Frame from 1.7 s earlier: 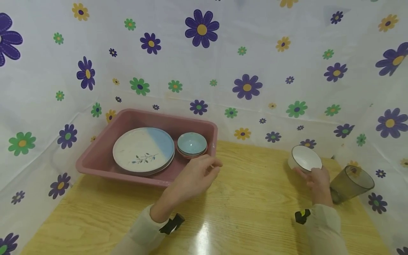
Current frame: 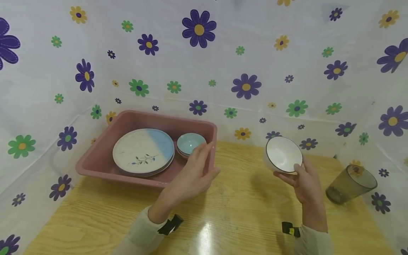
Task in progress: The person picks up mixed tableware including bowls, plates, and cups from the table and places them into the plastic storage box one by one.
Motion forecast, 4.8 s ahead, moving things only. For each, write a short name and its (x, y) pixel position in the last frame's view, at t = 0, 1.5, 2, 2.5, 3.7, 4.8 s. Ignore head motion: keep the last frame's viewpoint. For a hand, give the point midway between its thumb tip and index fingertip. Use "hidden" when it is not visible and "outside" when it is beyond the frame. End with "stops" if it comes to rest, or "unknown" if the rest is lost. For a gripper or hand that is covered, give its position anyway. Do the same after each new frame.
white bowl with dark rim: (283, 156) (242, 165) (238, 170) (236, 171) (219, 152) (203, 128)
left hand: (209, 153) (214, 155) (216, 156) (215, 157) (195, 143) (182, 124)
right hand: (283, 154) (247, 157) (244, 159) (242, 159) (232, 145) (206, 170)

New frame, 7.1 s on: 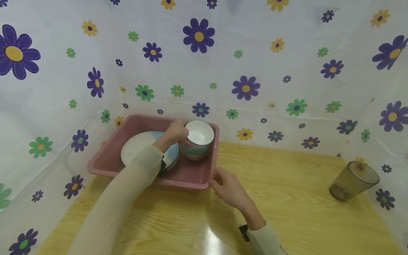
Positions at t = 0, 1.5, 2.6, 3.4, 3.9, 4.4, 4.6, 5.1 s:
left hand: (183, 132) (179, 135) (178, 136) (178, 134) (180, 130) (181, 128) (183, 129) (192, 145)
right hand: (203, 177) (203, 177) (203, 178) (203, 178) (203, 177) (214, 173) (217, 173) (226, 175)

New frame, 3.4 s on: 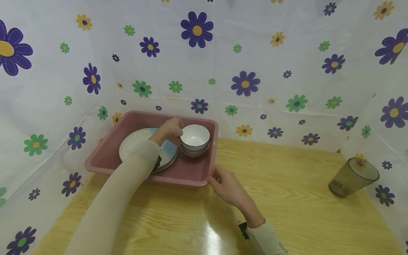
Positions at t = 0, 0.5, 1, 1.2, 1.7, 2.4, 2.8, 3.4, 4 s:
left hand: (177, 131) (178, 127) (179, 125) (181, 126) (191, 142) (199, 157) (203, 159) (204, 161) (204, 162)
right hand: (202, 175) (202, 174) (212, 171) (216, 170) (225, 172) (235, 178) (250, 172) (281, 162) (320, 160)

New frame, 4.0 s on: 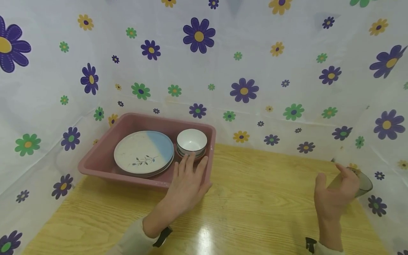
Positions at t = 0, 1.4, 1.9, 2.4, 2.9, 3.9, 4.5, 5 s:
smoky transparent cup: (349, 184) (349, 184) (347, 184) (344, 184) (338, 179) (325, 166) (317, 163) (304, 161)
right hand: (316, 167) (342, 175) (342, 177) (342, 177) (333, 171) (322, 159) (313, 156) (300, 154)

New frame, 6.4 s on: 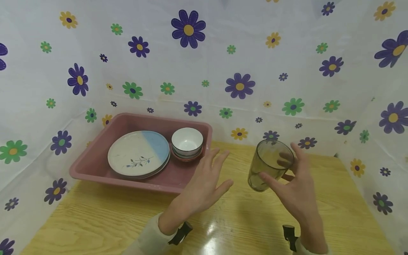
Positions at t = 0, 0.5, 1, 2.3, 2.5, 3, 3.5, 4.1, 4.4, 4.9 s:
smoky transparent cup: (270, 164) (254, 169) (241, 173) (237, 170) (237, 170) (231, 163) (218, 153) (207, 146) (200, 144) (191, 142)
left hand: (222, 164) (224, 169) (225, 170) (221, 168) (221, 168) (216, 163) (205, 154) (196, 148) (190, 144) (182, 142)
right hand: (266, 157) (251, 162) (238, 168) (235, 168) (235, 168) (231, 168) (219, 169) (208, 170) (205, 171) (201, 172)

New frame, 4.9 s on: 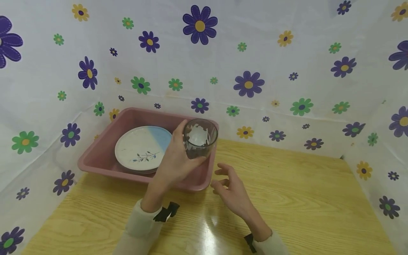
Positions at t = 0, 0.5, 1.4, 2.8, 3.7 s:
smoky transparent cup: (200, 139) (197, 143) (194, 150) (194, 156) (192, 158)
left hand: (191, 139) (188, 141) (186, 146) (185, 153) (182, 154)

